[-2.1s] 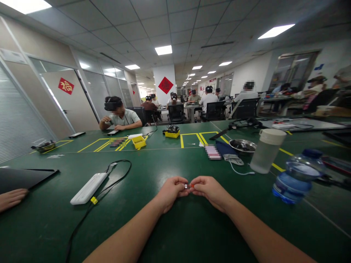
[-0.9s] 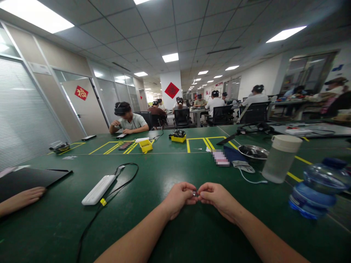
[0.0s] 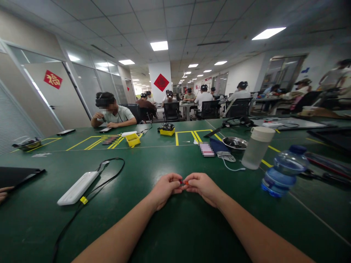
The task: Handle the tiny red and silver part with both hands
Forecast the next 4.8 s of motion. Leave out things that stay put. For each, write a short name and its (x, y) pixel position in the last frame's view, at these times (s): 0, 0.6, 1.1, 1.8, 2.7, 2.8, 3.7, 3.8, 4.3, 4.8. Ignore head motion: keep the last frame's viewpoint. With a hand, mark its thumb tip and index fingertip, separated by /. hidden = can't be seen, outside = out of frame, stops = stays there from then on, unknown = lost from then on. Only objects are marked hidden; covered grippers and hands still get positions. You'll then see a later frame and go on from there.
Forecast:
tiny red and silver part: (183, 183) (183, 183) (181, 183) (182, 182) (183, 183) (181, 182) (183, 184) (182, 182) (174, 177) (175, 179)
right hand: (187, 183)/(186, 182) (187, 183)/(187, 182) (186, 183)/(186, 181) (187, 182)/(186, 181) (186, 185)/(186, 181) (185, 185)/(186, 181) (186, 183)/(186, 181) (186, 184)/(186, 181) (186, 185)/(184, 175) (186, 184)/(183, 178)

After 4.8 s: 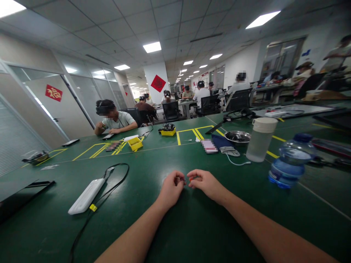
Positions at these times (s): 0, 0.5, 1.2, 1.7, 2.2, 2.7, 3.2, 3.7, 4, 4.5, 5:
tiny red and silver part: (179, 179) (185, 181) (180, 179) (182, 180) (186, 180) (188, 181) (185, 180) (190, 180) (186, 180) (186, 183) (185, 186)
left hand: (182, 183)/(185, 178) (185, 183)/(184, 179) (185, 183)/(185, 177) (187, 184)/(186, 179) (188, 181)/(186, 179) (188, 182)/(190, 181) (187, 181)/(187, 174) (188, 179)/(193, 179) (186, 178)/(189, 178) (177, 171)/(179, 179) (188, 189)/(189, 186)

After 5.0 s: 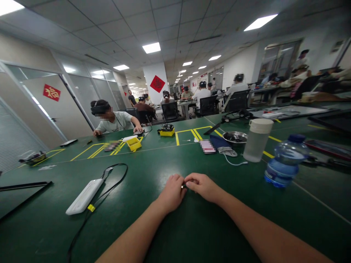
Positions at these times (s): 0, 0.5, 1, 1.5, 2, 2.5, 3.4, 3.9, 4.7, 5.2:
left hand: (187, 189)/(187, 186) (188, 192)/(188, 183) (143, 182)/(142, 182) (163, 179)/(162, 178) (188, 193)/(190, 177) (185, 190)/(187, 186) (184, 191)/(186, 186) (184, 185)/(185, 177) (188, 189)/(190, 182) (187, 186)/(190, 183)
right hand: (188, 185)/(184, 184) (188, 183)/(185, 184) (188, 183)/(186, 186) (188, 185)/(187, 188) (198, 180)/(192, 176) (190, 189)/(188, 186) (192, 186)/(190, 187) (189, 182)/(187, 181) (188, 181)/(186, 178) (189, 181)/(186, 181)

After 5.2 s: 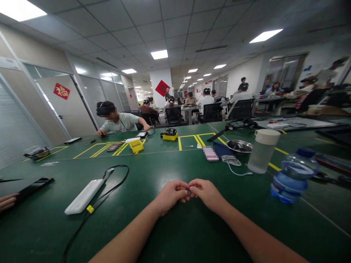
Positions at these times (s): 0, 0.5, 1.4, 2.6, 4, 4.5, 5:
left hand: (189, 194)/(192, 190) (188, 193)/(189, 187) (185, 188)/(187, 183) (186, 190)/(188, 185) (186, 188)/(185, 183) (184, 186)/(184, 182) (186, 189)/(186, 183)

